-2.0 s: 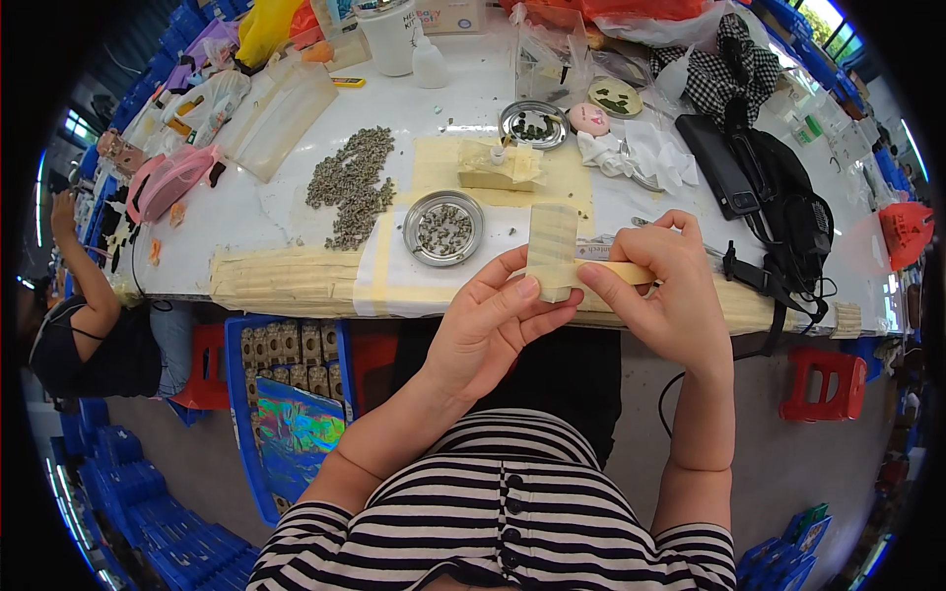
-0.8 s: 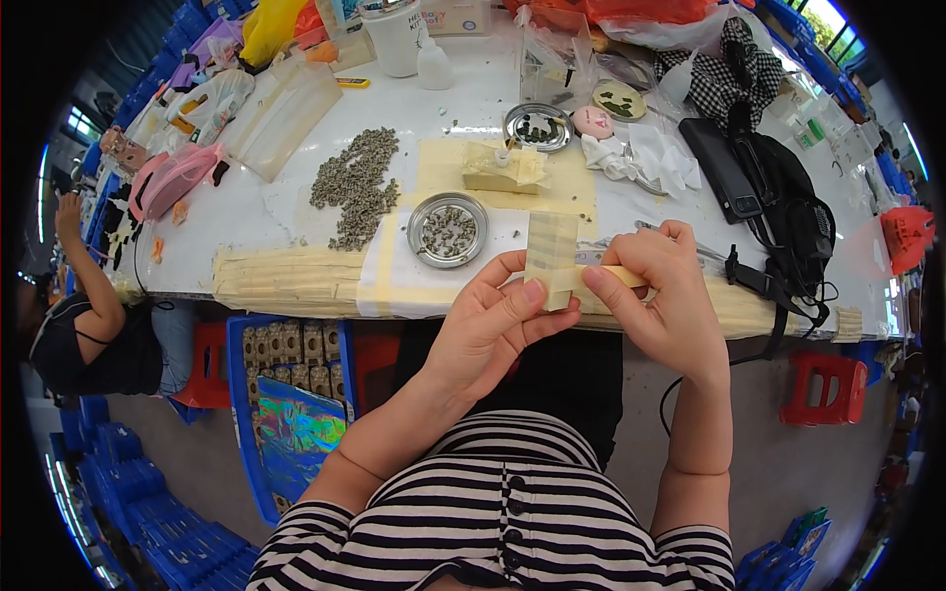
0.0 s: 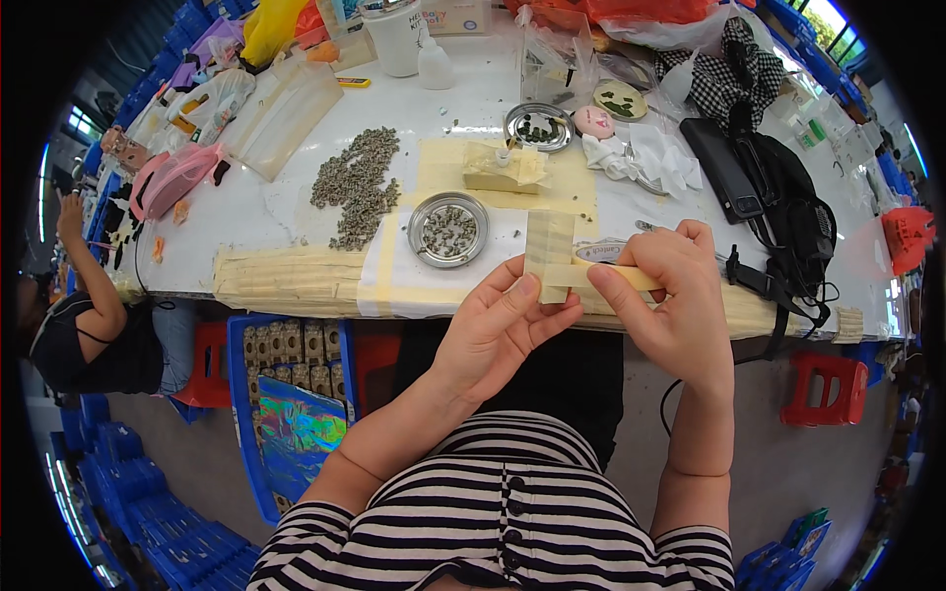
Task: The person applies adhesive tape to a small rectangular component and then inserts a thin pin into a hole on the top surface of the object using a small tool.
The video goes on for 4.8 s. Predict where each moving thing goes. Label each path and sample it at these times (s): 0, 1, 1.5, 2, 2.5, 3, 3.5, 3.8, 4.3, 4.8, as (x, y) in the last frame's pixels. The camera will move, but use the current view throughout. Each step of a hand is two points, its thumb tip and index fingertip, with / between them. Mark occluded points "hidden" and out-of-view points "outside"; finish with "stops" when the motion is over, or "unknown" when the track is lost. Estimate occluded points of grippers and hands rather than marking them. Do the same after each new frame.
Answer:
small tape-wrapped rectangular block: (550, 256) (555, 258) (553, 263) (548, 286) (550, 291) (549, 286) (548, 262) (545, 261) (548, 265) (543, 270)
roll of masking tape: (616, 267) (650, 265) (640, 304) (641, 283) (622, 273) (619, 272) (616, 262) (618, 270) (616, 262) (609, 267)
left hand: (523, 275)/(551, 256) (534, 263)/(562, 234) (547, 266)/(544, 235) (522, 268)/(551, 232) (514, 267)/(562, 253) (502, 259)/(561, 251) (539, 274)/(558, 240) (528, 273)/(554, 241) (518, 280)/(556, 247) (530, 281)/(551, 256)
right hand: (591, 276)/(628, 284) (622, 283)/(659, 293) (581, 350)/(641, 353) (624, 303)/(656, 305) (603, 298)/(633, 295) (593, 300)/(624, 299) (579, 285)/(617, 284) (591, 282)/(626, 285) (580, 280)/(620, 280) (570, 285)/(614, 289)

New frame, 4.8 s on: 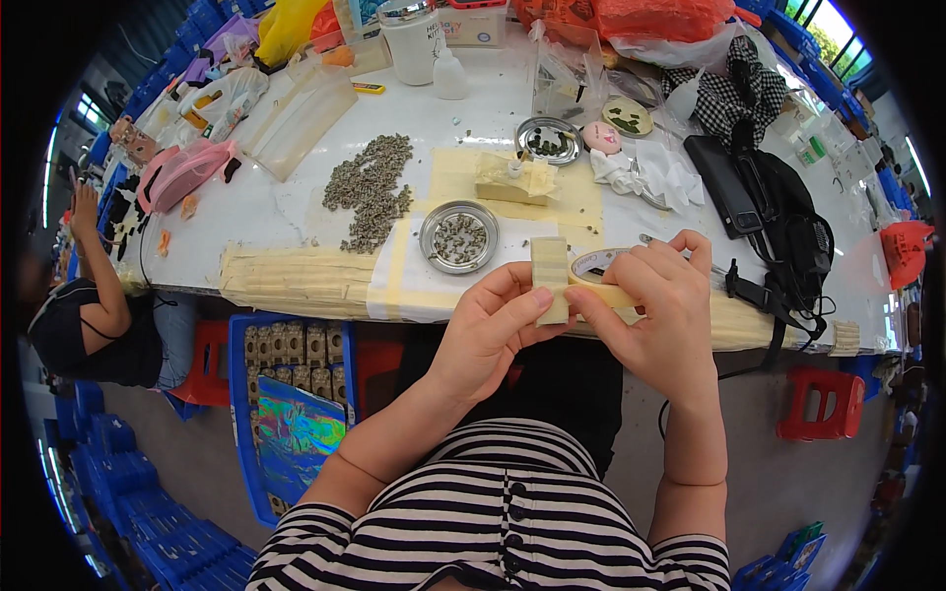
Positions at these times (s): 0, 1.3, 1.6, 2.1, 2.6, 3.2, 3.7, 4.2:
left hand: (537, 289)/(557, 266) (526, 282)/(564, 258) (530, 279)/(566, 259) (529, 280)/(547, 255) (522, 288)/(546, 255) (523, 285)/(559, 255) (526, 282)/(553, 259) (513, 280)/(555, 253)

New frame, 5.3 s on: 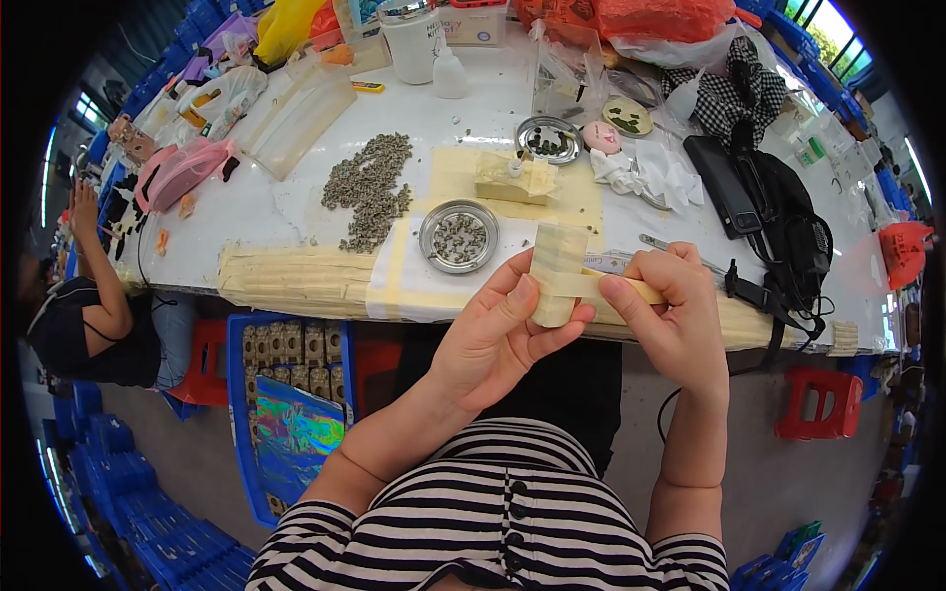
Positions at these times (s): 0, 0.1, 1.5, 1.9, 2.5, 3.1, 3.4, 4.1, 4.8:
left hand: (517, 274)/(552, 245) (516, 276)/(556, 249) (534, 285)/(564, 267) (522, 276)/(563, 264) (558, 307)/(566, 266) (540, 300)/(555, 273) (537, 307)/(564, 274) (530, 303)/(553, 265) (526, 292)/(555, 263)
right hand: (602, 286)/(633, 306) (599, 287)/(630, 304) (590, 300)/(612, 311) (593, 296)/(619, 313) (587, 299)/(619, 308) (601, 294)/(631, 302) (594, 290)/(627, 301) (587, 289)/(614, 300) (595, 290)/(628, 301)

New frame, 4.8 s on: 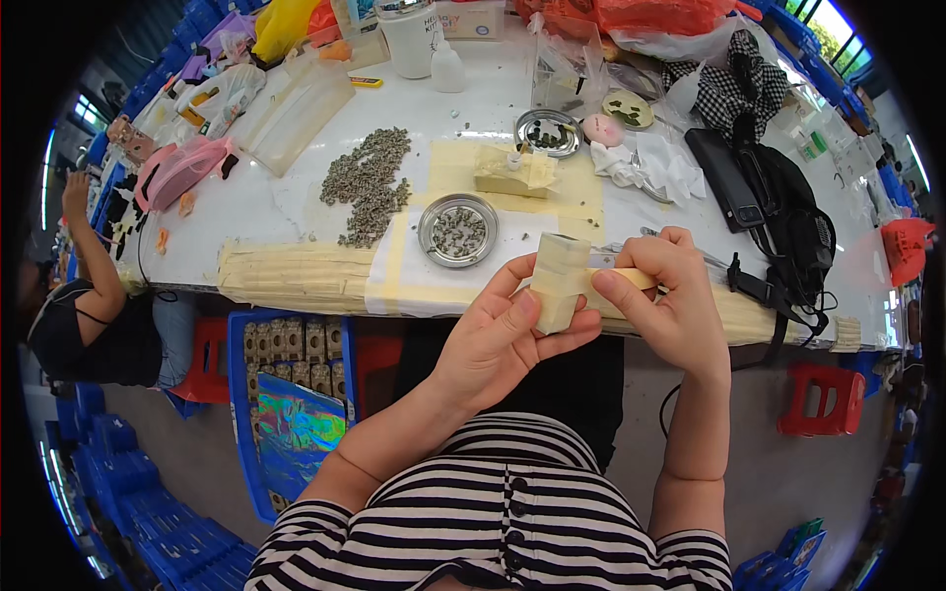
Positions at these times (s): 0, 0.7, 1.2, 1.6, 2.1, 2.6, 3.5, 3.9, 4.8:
left hand: (524, 285)/(554, 256) (511, 279)/(555, 250) (540, 292)/(563, 256) (523, 285)/(550, 249) (511, 284)/(557, 252) (558, 301)/(564, 260) (555, 307)/(559, 258) (544, 307)/(559, 257) (552, 295)/(555, 245)
right hand: (594, 283)/(628, 295) (593, 277)/(624, 297) (588, 282)/(616, 295) (594, 281)/(624, 297) (589, 280)/(616, 297) (596, 275)/(627, 289) (606, 283)/(627, 296) (595, 279)/(625, 295) (585, 273)/(611, 285)

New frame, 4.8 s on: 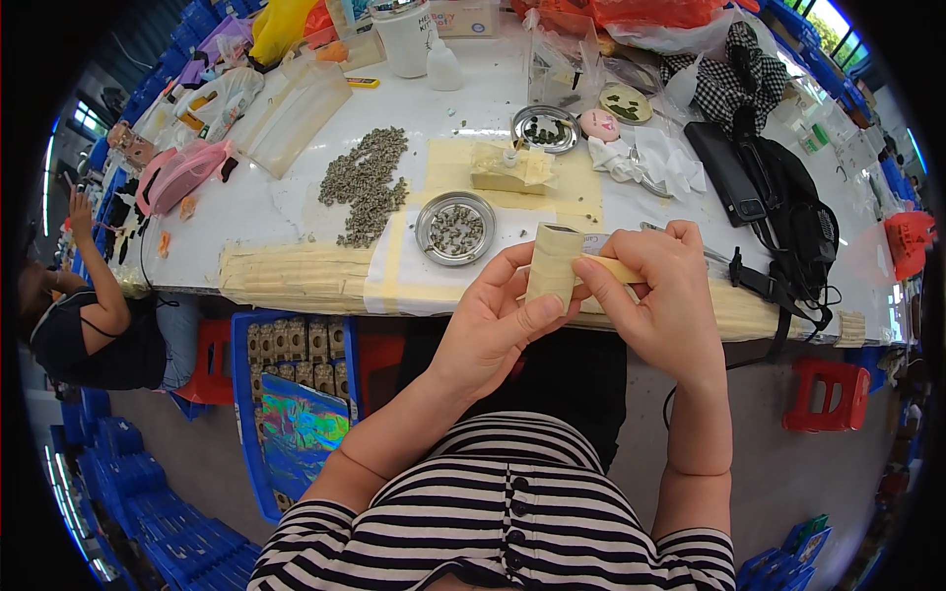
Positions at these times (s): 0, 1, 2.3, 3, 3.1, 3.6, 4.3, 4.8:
small tape-wrapped rectangular block: (553, 269) (560, 271) (567, 275) (565, 285) (565, 285) (554, 271) (551, 270) (570, 276)
left hand: (550, 292)/(552, 241) (549, 292)/(559, 241) (540, 281)/(569, 249) (532, 289)/(553, 245) (527, 292)/(555, 248) (564, 297)/(558, 244) (543, 278)/(562, 257) (527, 276)/(565, 247)

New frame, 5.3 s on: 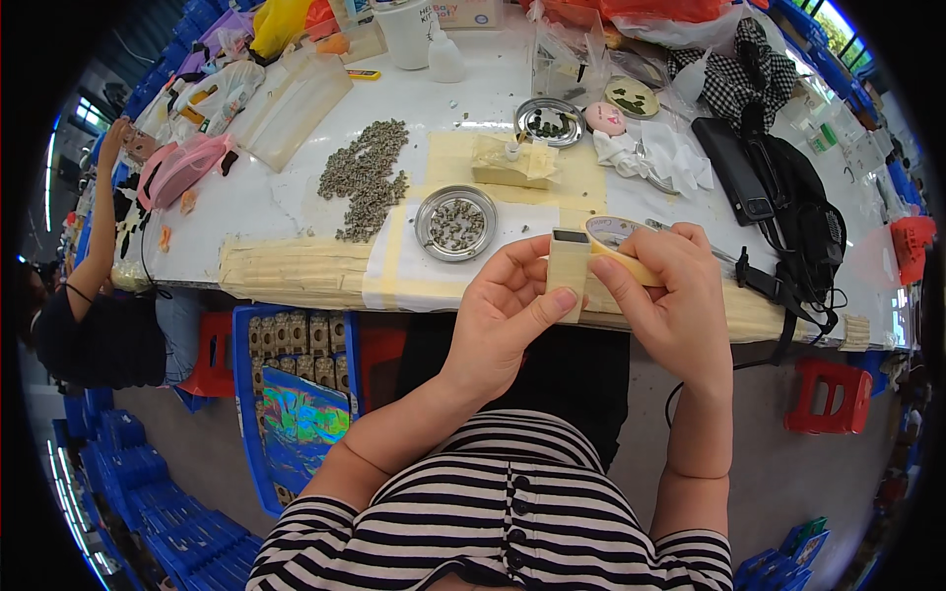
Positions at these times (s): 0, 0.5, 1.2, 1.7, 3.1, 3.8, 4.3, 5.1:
small tape-wrapped rectangular block: (568, 275) (574, 277) (573, 275) (566, 268) (561, 275) (564, 265) (550, 258) (569, 264)
roll of masking tape: (627, 251) (620, 250) (624, 253) (624, 252) (619, 247) (632, 237) (658, 256) (622, 244)
left hand: (565, 293)/(554, 237) (540, 277)/(567, 239) (540, 271)/(565, 238) (569, 283)/(570, 235) (552, 283)/(570, 251) (559, 284)/(566, 240) (548, 272)/(540, 240) (530, 266)/(557, 245)
right hand: (598, 264)/(625, 278) (601, 257)/(627, 275) (602, 256)/(632, 272) (599, 263)/(629, 274) (606, 254)/(627, 270) (604, 256)/(636, 270) (613, 279)/(648, 297) (605, 265)/(623, 272)

